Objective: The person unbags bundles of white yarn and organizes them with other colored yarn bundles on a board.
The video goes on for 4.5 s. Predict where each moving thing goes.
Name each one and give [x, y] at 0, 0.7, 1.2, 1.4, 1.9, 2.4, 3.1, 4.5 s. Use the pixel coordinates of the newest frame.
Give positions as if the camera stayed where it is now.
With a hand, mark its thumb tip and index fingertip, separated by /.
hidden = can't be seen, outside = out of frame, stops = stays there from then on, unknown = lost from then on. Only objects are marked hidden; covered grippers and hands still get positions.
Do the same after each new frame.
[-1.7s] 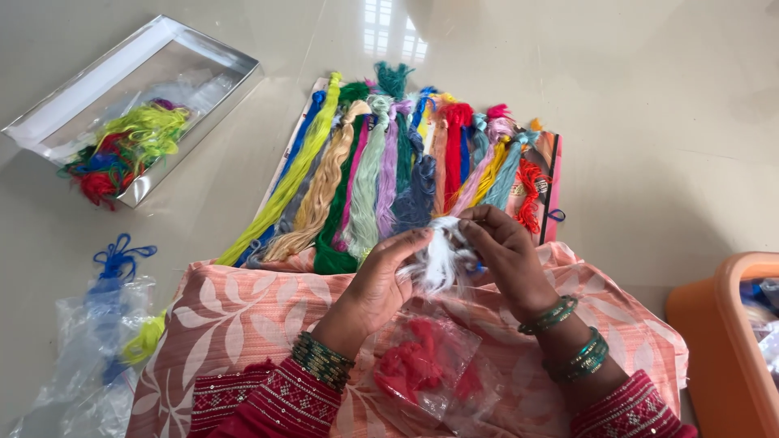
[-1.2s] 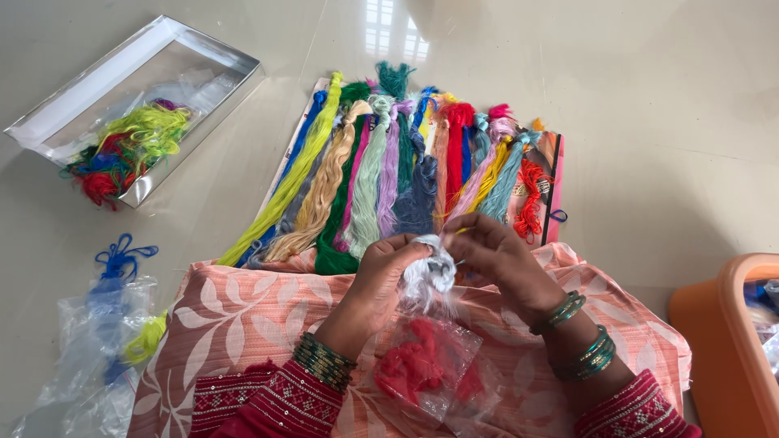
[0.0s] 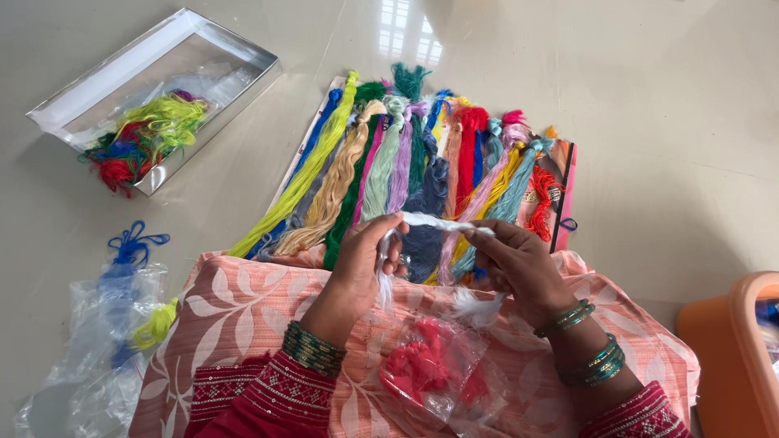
white yarn bundle: [432, 224] [423, 226] [408, 224] [380, 247] [317, 303] [293, 304] [403, 277] [409, 273]
left hand: [393, 217]/[402, 234] [356, 240]/[364, 245] [316, 222]/[322, 213] [274, 266]/[294, 256] [185, 332]/[183, 343] [393, 299]/[390, 264] [416, 278]/[417, 263] [422, 286]/[406, 269]
right hand: [478, 234]/[465, 231] [498, 223]/[487, 207] [492, 233]/[487, 216] [478, 238]/[472, 232] [432, 293]/[414, 294] [438, 286]/[418, 284] [466, 265]/[452, 257] [427, 285]/[423, 251]

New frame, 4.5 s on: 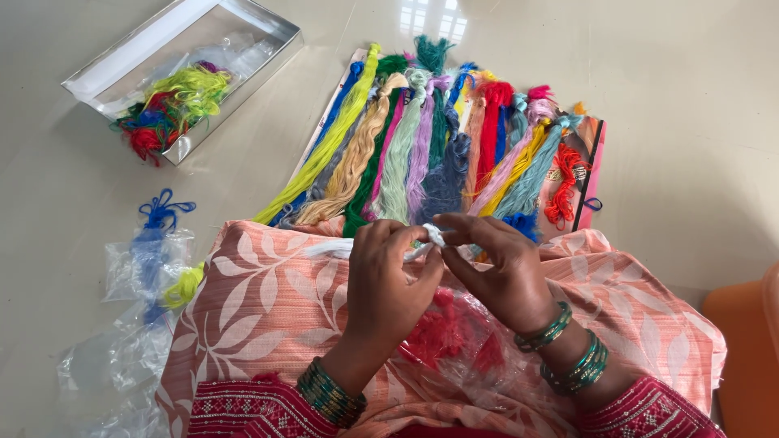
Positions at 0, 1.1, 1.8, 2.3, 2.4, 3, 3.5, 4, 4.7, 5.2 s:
white yarn bundle: [426, 241] [426, 239] [421, 242] [422, 242] [423, 242] [423, 243] [423, 242] [433, 256] [448, 232] [433, 246]
left hand: [438, 254]/[422, 237] [428, 255]/[421, 243] [422, 248]/[420, 250] [423, 252]/[420, 255] [424, 252]/[422, 255] [423, 254]/[420, 257] [424, 250]/[426, 246] [427, 250]/[433, 248] [421, 249]/[434, 243] [409, 225]/[456, 265]
right hand: [444, 253]/[441, 219] [440, 262]/[438, 243] [431, 263]/[433, 248] [436, 273]/[430, 255] [436, 273]/[435, 260] [434, 269]/[439, 263] [437, 262]/[437, 241] [452, 244]/[435, 241] [476, 218]/[454, 232] [459, 237]/[450, 243]

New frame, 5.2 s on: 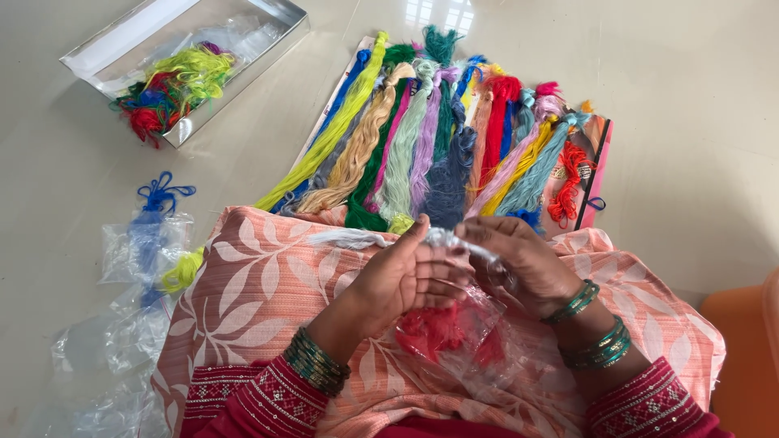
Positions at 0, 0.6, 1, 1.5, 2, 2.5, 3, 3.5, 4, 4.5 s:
white yarn bundle: [441, 238] [418, 253] [423, 252] [416, 253] [418, 254] [429, 251] [419, 212] [421, 175] [422, 196] [430, 211]
left hand: [417, 217]/[463, 259] [398, 223]/[411, 206] [372, 198]/[415, 203] [343, 189]/[420, 198] [348, 189]/[420, 198] [370, 196]/[421, 208] [386, 149]/[399, 148] [369, 130]/[385, 134] [397, 149]/[398, 155] [408, 158]/[413, 167]
right hand: [468, 230]/[458, 236] [535, 219]/[523, 224] [537, 212]/[528, 217] [531, 215]/[523, 217] [530, 215]/[522, 218] [543, 203]/[538, 212] [521, 204]/[508, 209] [533, 150]/[524, 159] [500, 179]/[485, 177] [486, 189]/[478, 190]

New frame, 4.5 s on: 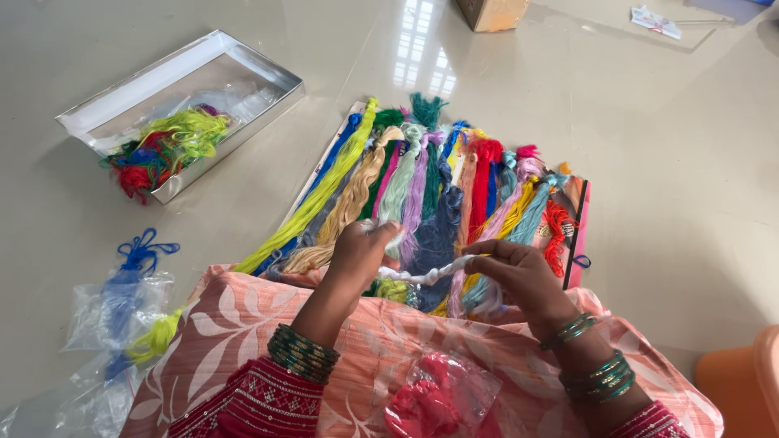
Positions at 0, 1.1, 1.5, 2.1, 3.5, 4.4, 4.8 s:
white yarn bundle: [416, 277] [409, 272] [407, 277] [408, 277] [437, 272] [450, 258] [450, 254]
left hand: [394, 224]/[399, 233] [365, 208]/[388, 208] [364, 207]/[387, 209] [368, 204]/[389, 211] [422, 231]/[417, 237] [445, 253]/[437, 255] [447, 252]/[443, 249]
right hand: [472, 257]/[464, 257] [491, 248]/[479, 242] [493, 249]/[482, 244] [494, 250]/[483, 246] [477, 249]/[467, 249] [462, 256]/[452, 245] [462, 254]/[453, 242]

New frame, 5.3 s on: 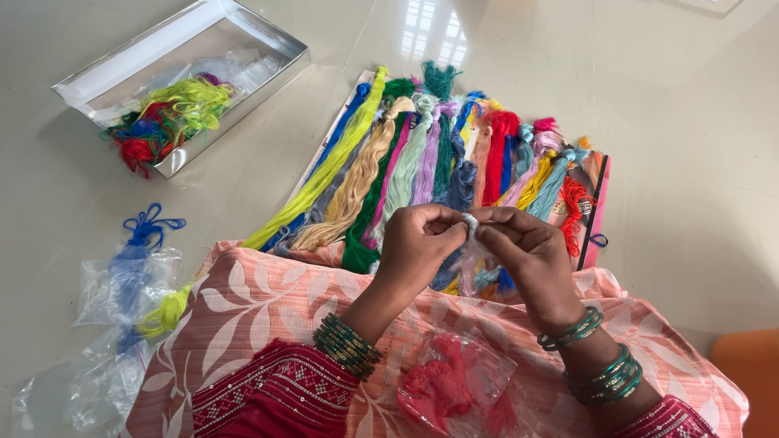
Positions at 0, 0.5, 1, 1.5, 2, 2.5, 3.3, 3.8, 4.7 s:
white yarn bundle: [470, 230] [472, 238] [473, 238] [467, 239] [460, 255] [454, 273] [459, 260] [462, 263] [454, 261]
left hand: [465, 226]/[466, 224] [470, 236]/[460, 233] [467, 230]/[460, 228] [463, 239]/[455, 235] [464, 243]/[451, 240] [460, 249]/[446, 246] [458, 234]/[460, 237] [464, 242]/[463, 237] [459, 237]/[454, 232]
right hand: [484, 230]/[474, 217] [468, 248]/[467, 226] [481, 242]/[475, 224] [473, 249]/[467, 229] [490, 237]/[484, 217] [468, 262]/[464, 237] [476, 246]/[471, 232] [479, 250]/[473, 235] [467, 256]/[469, 232]

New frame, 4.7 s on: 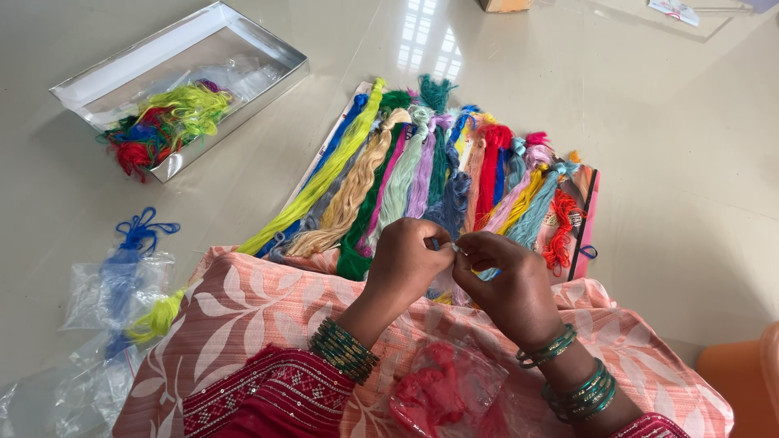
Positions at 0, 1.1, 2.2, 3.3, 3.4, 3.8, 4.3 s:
white yarn bundle: [448, 270] [458, 259] [452, 260] [465, 260] stops
left hand: [453, 246]/[448, 241] [458, 247]/[452, 240] [455, 237]/[450, 236] [464, 244]/[462, 241] [459, 239]/[460, 247] [469, 255]/[461, 253] [474, 253]/[467, 249]
right hand: [460, 265]/[463, 242] [461, 264]/[469, 247] [486, 243]/[482, 233] [479, 249]/[483, 250] [479, 249]/[483, 250] [475, 259]/[482, 253] [468, 261]/[481, 254]

